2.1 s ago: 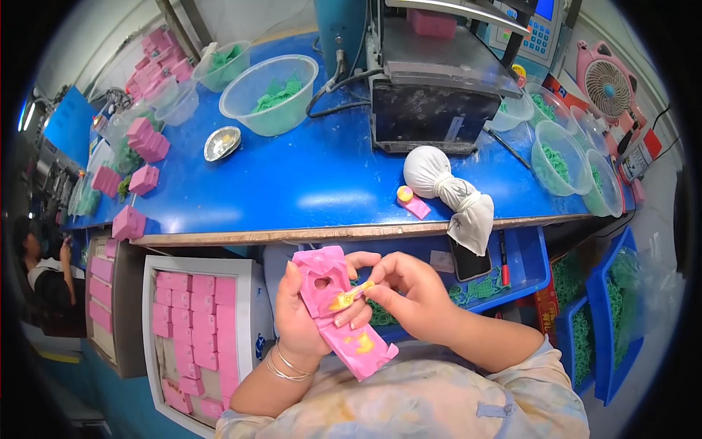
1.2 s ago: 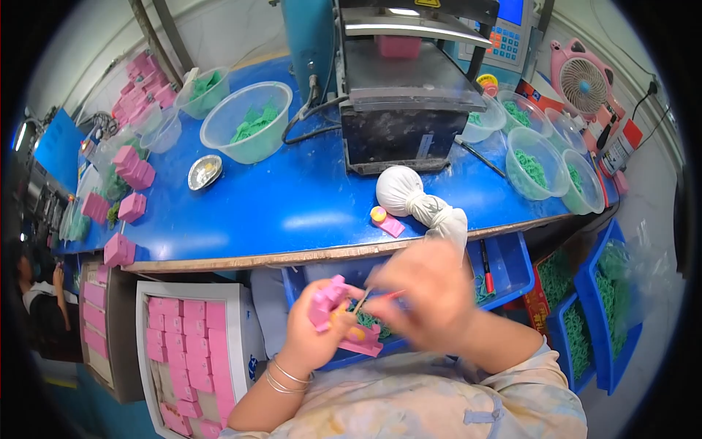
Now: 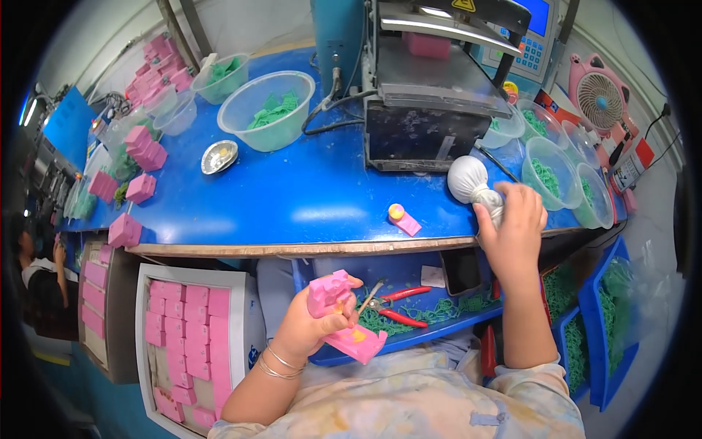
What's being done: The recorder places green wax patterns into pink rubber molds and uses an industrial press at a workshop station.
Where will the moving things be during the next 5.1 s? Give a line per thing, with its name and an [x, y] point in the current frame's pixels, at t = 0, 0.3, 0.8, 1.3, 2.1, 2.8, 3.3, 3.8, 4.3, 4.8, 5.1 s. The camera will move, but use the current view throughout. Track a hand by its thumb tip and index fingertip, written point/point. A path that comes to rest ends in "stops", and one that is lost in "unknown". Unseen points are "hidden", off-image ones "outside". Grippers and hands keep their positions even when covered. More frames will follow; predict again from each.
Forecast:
pink rubber mold with yellow core: [343, 316] [364, 315] [363, 309] [377, 344] [396, 336] [370, 333] [385, 323] [378, 314] [362, 281] [304, 229] [261, 189]
pink rubber mold block: [427, 45] [427, 45] [427, 45] [427, 45] [427, 45] [427, 45] [427, 45] [427, 45] [427, 45] [427, 45] [463, 104]
small pink mold insert with yellow tip: [404, 219] [403, 224] [372, 300] hidden hidden hidden hidden hidden hidden hidden hidden
clear acrylic plate: [434, 78] [434, 78] [434, 78] [434, 78] [434, 78] [434, 78] [434, 78] [434, 78] [434, 78] [443, 93] [456, 177]
left hand: [340, 315]/[355, 282] [369, 326]/[368, 290] [348, 313]/[349, 272] [376, 340]/[374, 309] [392, 339]/[377, 322] [362, 308]/[367, 298] [375, 330]/[382, 288] [383, 334]/[378, 290] [366, 304]/[369, 251] [307, 262]/[298, 193] [309, 223]/[241, 146]
right hand: [484, 205]/[502, 191] [411, 234]/[422, 219] [396, 310]/[392, 296] [370, 339]/[389, 316] [379, 321]/[404, 313] [370, 342]/[367, 329] [391, 315]/[395, 297] [387, 325]/[398, 302] [398, 294]/[392, 249] [485, 107]/[448, 121] [510, 245]/[462, 192]

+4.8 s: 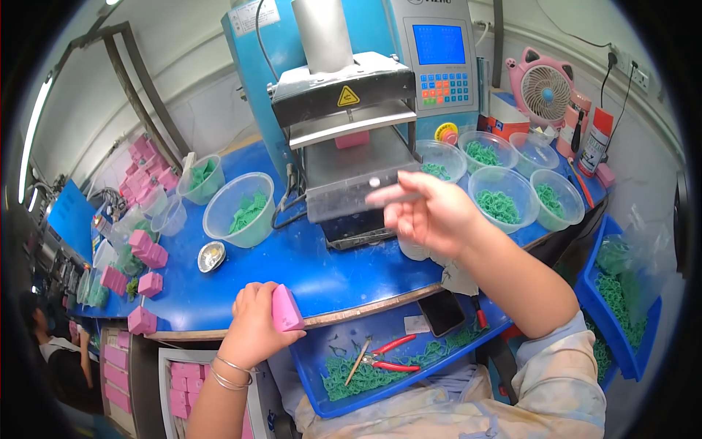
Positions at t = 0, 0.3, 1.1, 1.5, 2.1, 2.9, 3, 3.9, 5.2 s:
pink rubber mold with yellow core: [286, 309] [240, 288] [363, 344] [357, 339] [361, 167] [361, 321] [368, 343] [361, 178] hidden
pink rubber mold block: [352, 139] [370, 188] [288, 270] [288, 270] [296, 271] [281, 273] [281, 273] [293, 273] [283, 273]
clear acrylic plate: [360, 178] [377, 250] [357, 350] [364, 355] [364, 236] [360, 333] [370, 343] [372, 237] [364, 174]
left hand: [295, 335]/[275, 282] [278, 307]/[220, 256] [366, 371]/[354, 347] [371, 379]/[343, 346] [320, 283]/[281, 252] [359, 359]/[344, 319] [358, 368]/[351, 347] [313, 286]/[275, 254] [303, 285]/[272, 253]
right hand: [403, 174]/[373, 199] [442, 291]/[397, 256] [394, 393]/[363, 368] [402, 398]/[375, 381] [457, 235]/[389, 218] [409, 370]/[379, 348] [407, 378]/[383, 364] [437, 244]/[391, 227] [389, 169]/[376, 202]

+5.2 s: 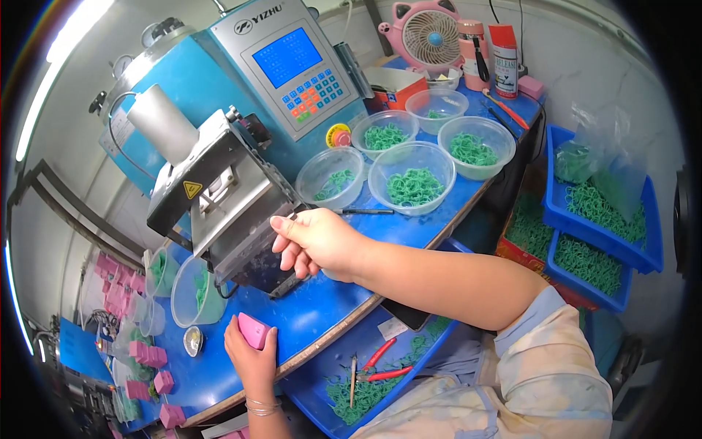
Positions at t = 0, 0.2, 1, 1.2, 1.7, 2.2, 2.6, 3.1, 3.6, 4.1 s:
pink rubber mold block: [252, 330] [255, 336] outside outside outside hidden hidden hidden hidden hidden
pink rubber mold with oval hole: hidden hidden outside outside outside outside [329, 397] [278, 387] [319, 388] [321, 393]
small pink mold insert with yellow tip: hidden hidden hidden hidden hidden hidden hidden [332, 319] [316, 305] [316, 305]
green wax pattern: hidden hidden hidden hidden hidden hidden hidden [294, 386] [336, 378] [323, 386]
left hand: [272, 334]/[234, 319] [275, 341]/[230, 326] outside outside outside outside/[259, 431] [360, 401]/[333, 374] [279, 399]/[287, 366] [340, 423]/[305, 376] [300, 389]/[339, 365]
right hand: [271, 215]/[278, 247] [269, 216]/[276, 248] [324, 327]/[331, 328] [327, 323]/[335, 323] [327, 325]/[332, 324] [334, 416]/[329, 404] [337, 398]/[349, 388] [347, 308]/[341, 333] [338, 355]/[341, 357] [357, 407]/[356, 392]

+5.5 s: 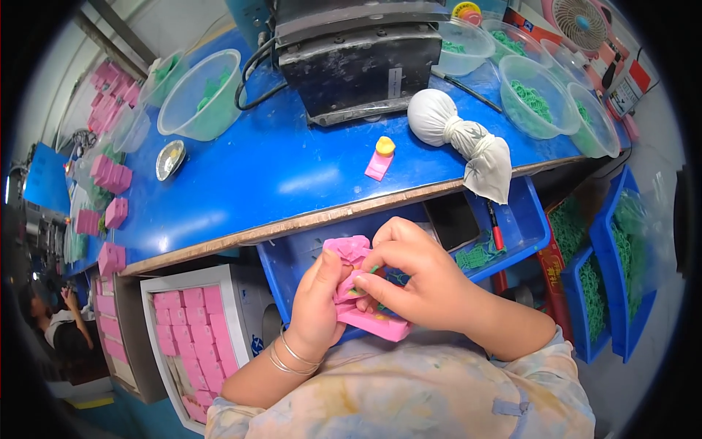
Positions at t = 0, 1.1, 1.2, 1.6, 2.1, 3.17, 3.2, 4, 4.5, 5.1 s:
pink rubber mold with oval hole: [360, 289] [349, 270] [354, 278] [364, 290] [363, 289] [266, 179] stops
green wax pattern: [365, 279] [362, 277] [361, 277] [356, 291] [367, 287] [358, 280] [361, 284] [337, 274] [366, 302] [366, 293]
left hand: [326, 248]/[365, 250] [376, 274]/[362, 249] [349, 257]/[357, 246] [334, 261]/[372, 256] [328, 269]/[363, 248] [379, 296]/[371, 275] [377, 296]/[370, 280] [344, 291]/[347, 280] [358, 305]/[363, 293] [374, 306]/[369, 295]
right hand: [368, 283]/[367, 275] [366, 310]/[366, 295] [373, 297]/[366, 273] [375, 297]/[368, 285] [386, 283]/[383, 274] [382, 293]/[376, 305] [382, 296]/[379, 307] [355, 303]/[351, 299] [382, 303]/[371, 289] [384, 303]/[376, 295]

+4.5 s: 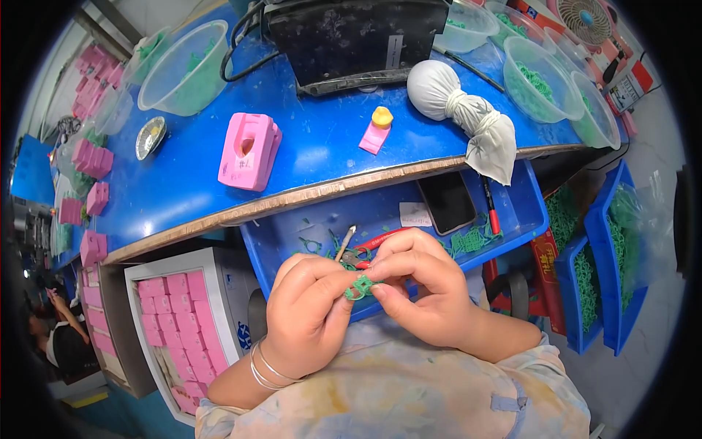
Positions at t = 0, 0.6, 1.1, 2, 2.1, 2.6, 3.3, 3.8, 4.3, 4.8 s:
green wax pattern: [360, 288] [360, 277] [365, 279] [368, 281] [368, 281] [369, 283] [370, 281] [376, 261] [530, 116] hidden
left hand: [350, 291]/[357, 278] [367, 292]/[363, 280] [360, 287]/[360, 277] [357, 292]/[359, 279] [358, 292]/[360, 281] [362, 298]/[364, 287] [359, 294]/[358, 283] [345, 271]/[344, 279] [343, 277]/[341, 269] [259, 181]/[241, 157]
right hand: [378, 289]/[365, 274] [379, 289]/[371, 280] [379, 285]/[374, 275] [378, 280]/[375, 271] [378, 281]/[375, 272] [373, 283]/[368, 273] [374, 285]/[374, 274] [387, 266]/[388, 268] [530, 133]/[530, 132] [564, 79]/[571, 69]

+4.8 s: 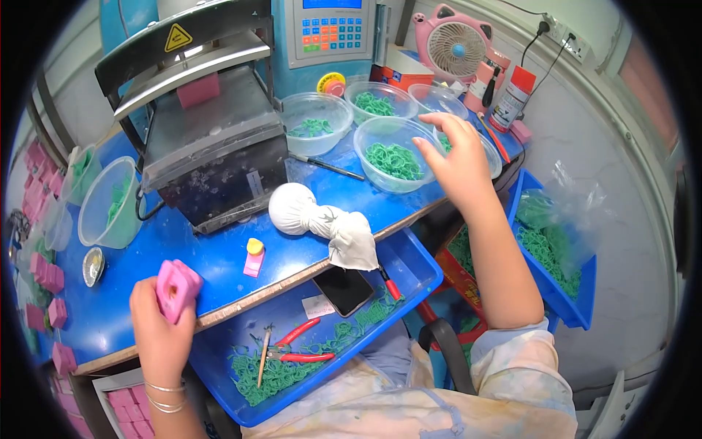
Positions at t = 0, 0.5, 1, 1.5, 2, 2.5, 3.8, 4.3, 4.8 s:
pink rubber mold with oval hole: [178, 290] [192, 352] [236, 372] [241, 371] [266, 366] [261, 355] [299, 371] [289, 363] [288, 379]
white cloth powder bag: [321, 221] [321, 221] [265, 329] [307, 273] [324, 222] stops
left hand: [183, 304]/[165, 287] [153, 319]/[174, 318] [205, 337]/[240, 325] [226, 346]/[252, 344] [270, 357]/[252, 345] [251, 361]/[247, 335] [307, 371]/[292, 350] [277, 364]/[267, 346] [275, 365]/[279, 348]
right hand: [420, 142]/[426, 128] [291, 409]/[264, 376] [304, 342]/[274, 338] [337, 287]/[326, 265] [283, 268]/[253, 254] [290, 268]/[282, 262] [288, 354]/[285, 339] [294, 359]/[281, 340] [296, 381]/[286, 365]

